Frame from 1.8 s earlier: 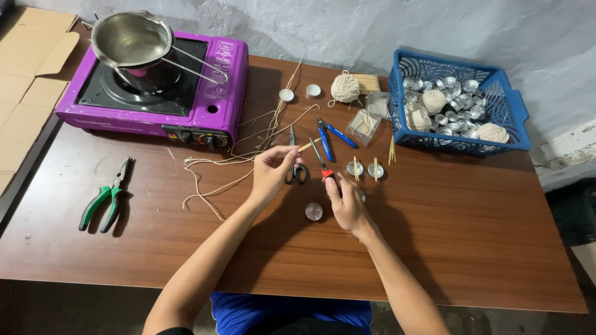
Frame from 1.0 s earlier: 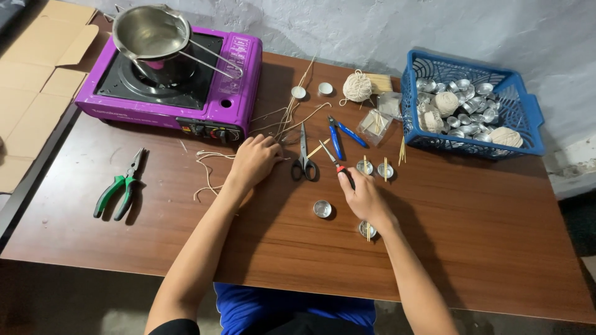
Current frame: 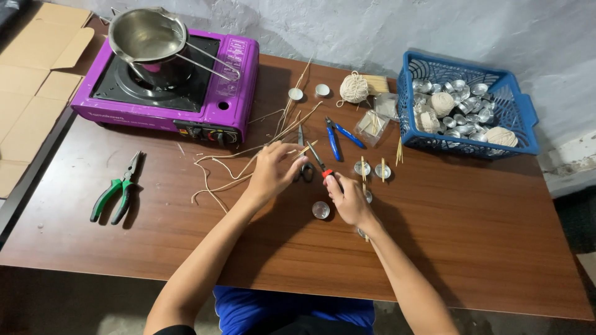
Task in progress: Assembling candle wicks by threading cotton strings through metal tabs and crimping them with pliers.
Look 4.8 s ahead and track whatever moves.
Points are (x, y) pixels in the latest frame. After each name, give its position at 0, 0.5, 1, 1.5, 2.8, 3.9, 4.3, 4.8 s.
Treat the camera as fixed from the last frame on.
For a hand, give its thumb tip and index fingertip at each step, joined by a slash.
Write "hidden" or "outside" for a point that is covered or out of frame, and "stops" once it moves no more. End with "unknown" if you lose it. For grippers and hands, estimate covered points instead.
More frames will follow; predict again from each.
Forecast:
red-handled pliers: (326, 171) (323, 172) (327, 171) (323, 171) (333, 158) (326, 158) stops
black-handled scissors: (303, 156) (303, 156) (303, 156) (303, 156) (303, 156) (303, 151) (314, 157) (336, 166)
wooden stick wick holder: (305, 149) (302, 149) (303, 150) (297, 150) (284, 143) (285, 165) stops
left hand: (308, 161)/(306, 149) (297, 157)/(301, 151) (300, 154)/(304, 148) (304, 153)/(304, 151) (286, 143)/(287, 140) (282, 165)/(274, 152) (265, 149)/(274, 143) (272, 148)/(281, 130)
right hand: (329, 177)/(327, 190) (328, 179)/(326, 174) (333, 177)/(338, 197) (328, 179)/(336, 196) (329, 166)/(337, 174) (298, 172)/(307, 175) (315, 169)/(323, 170) (339, 180)/(335, 166)

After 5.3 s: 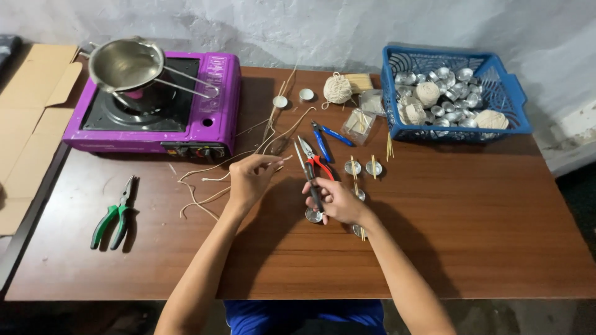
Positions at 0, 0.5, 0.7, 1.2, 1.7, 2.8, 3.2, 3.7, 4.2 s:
black-handled scissors: (309, 175) (311, 189) (307, 187) (308, 186) (309, 185) (307, 188) (304, 190) (305, 191) (308, 183)
wooden stick wick holder: (281, 161) (292, 166) (292, 167) (294, 172) (296, 171) (295, 172) (293, 173) (292, 171) (273, 168)
left hand: (281, 164)/(281, 159) (289, 169)/(291, 167) (290, 167)/(291, 167) (293, 173)/(296, 171) (297, 173)/(299, 170) (295, 172)/(298, 171) (293, 175)/(295, 173) (295, 173)/(296, 171) (273, 163)/(273, 160)
right hand: (306, 202)/(303, 191) (302, 210)/(305, 200) (299, 210)/(302, 201) (304, 212)/(307, 210) (303, 204)/(309, 210) (301, 208)/(306, 213) (298, 209)/(303, 215) (298, 207)/(302, 212) (303, 200)/(304, 200)

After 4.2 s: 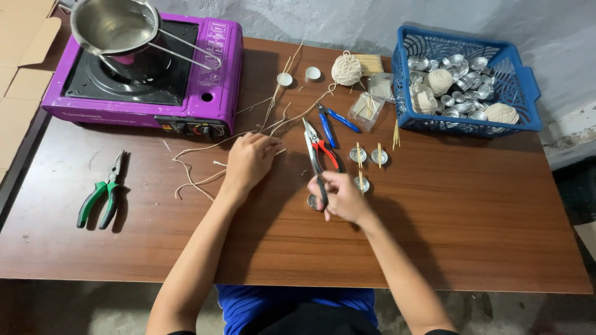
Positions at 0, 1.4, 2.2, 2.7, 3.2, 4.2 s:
black-handled scissors: (317, 171) (330, 138) stops
wooden stick wick holder: (277, 153) hidden (307, 157) (308, 158) (311, 157) (313, 158)
left hand: (279, 148)/(279, 144) (278, 144)/(278, 137) (294, 146)/(296, 143) (298, 147)/(299, 145) (301, 150)/(303, 147) (300, 153)/(303, 150)
right hand: (309, 189)/(310, 188) (311, 173)/(309, 168) (315, 170)/(316, 160) (320, 160)/(314, 156) (323, 160)/(318, 154) (320, 160)/(320, 155)

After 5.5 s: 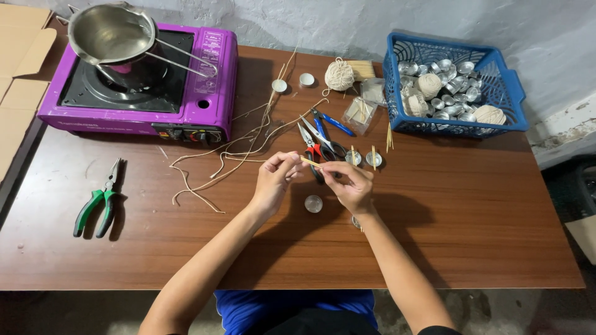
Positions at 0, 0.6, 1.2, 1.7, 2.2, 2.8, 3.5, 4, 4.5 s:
right hand: (319, 167)/(321, 170) (317, 172)/(317, 173) (313, 174)/(321, 166) (315, 170)/(321, 171) (316, 172)/(319, 176) (317, 172)/(319, 176) (313, 168)/(314, 171) (311, 167)/(312, 170) (311, 165)/(311, 163)

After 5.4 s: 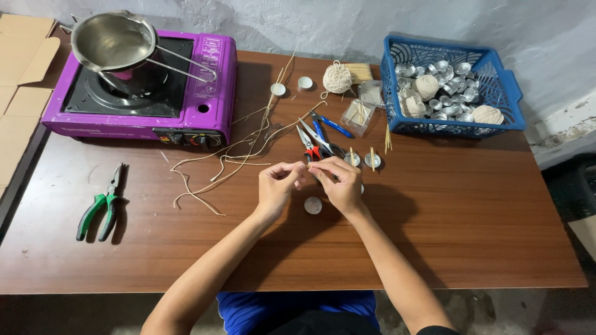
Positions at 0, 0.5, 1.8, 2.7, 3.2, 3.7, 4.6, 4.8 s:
wooden stick wick holder: (306, 167) (309, 167) (316, 207) (313, 210) (301, 217) (306, 215) (321, 189) (321, 195)
aluminium tealight cup: (313, 206) (313, 206) (314, 209) (314, 214) (318, 238) stops
left hand: (305, 165)/(304, 163) (306, 168)/(305, 165) (315, 195)/(313, 181) (312, 195)/(309, 182) (302, 210)/(305, 187) (305, 220)/(304, 204) (318, 193)/(317, 178) (317, 201)/(317, 183)
right hand: (308, 166)/(308, 166) (311, 163)/(310, 165) (313, 215)/(316, 215) (310, 227)/(318, 215) (323, 223)/(322, 199) (313, 248)/(317, 225) (328, 185)/(331, 172) (325, 186)/(329, 168)

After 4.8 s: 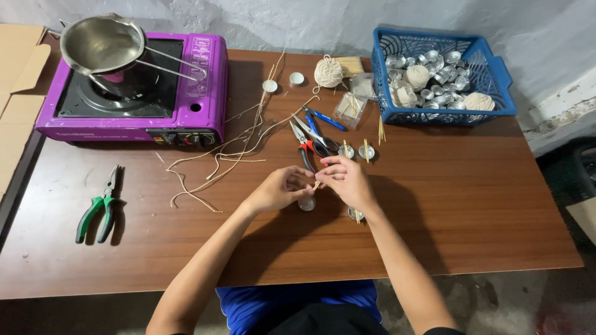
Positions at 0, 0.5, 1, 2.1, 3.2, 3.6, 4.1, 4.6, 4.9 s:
wooden stick wick holder: (316, 187) (309, 199) (308, 206) (307, 203) (316, 198) (372, 182) (378, 179) stops
aluminium tealight cup: (306, 203) (306, 203) (306, 203) (306, 203) (318, 199) (377, 180) stops
left hand: (311, 193)/(311, 176) (311, 207)/(296, 171) (308, 218)/(289, 185) (299, 213)/(281, 183) (299, 209)/(294, 198) (296, 182)/(297, 182) (291, 166)/(297, 162) stops
right hand: (319, 178)/(322, 160) (308, 188)/(310, 166) (306, 195)/(304, 173) (320, 192)/(316, 181) (322, 209)/(320, 192) (378, 196)/(377, 177) (382, 193)/(380, 174) (382, 204)/(378, 165) (381, 199)/(376, 168)

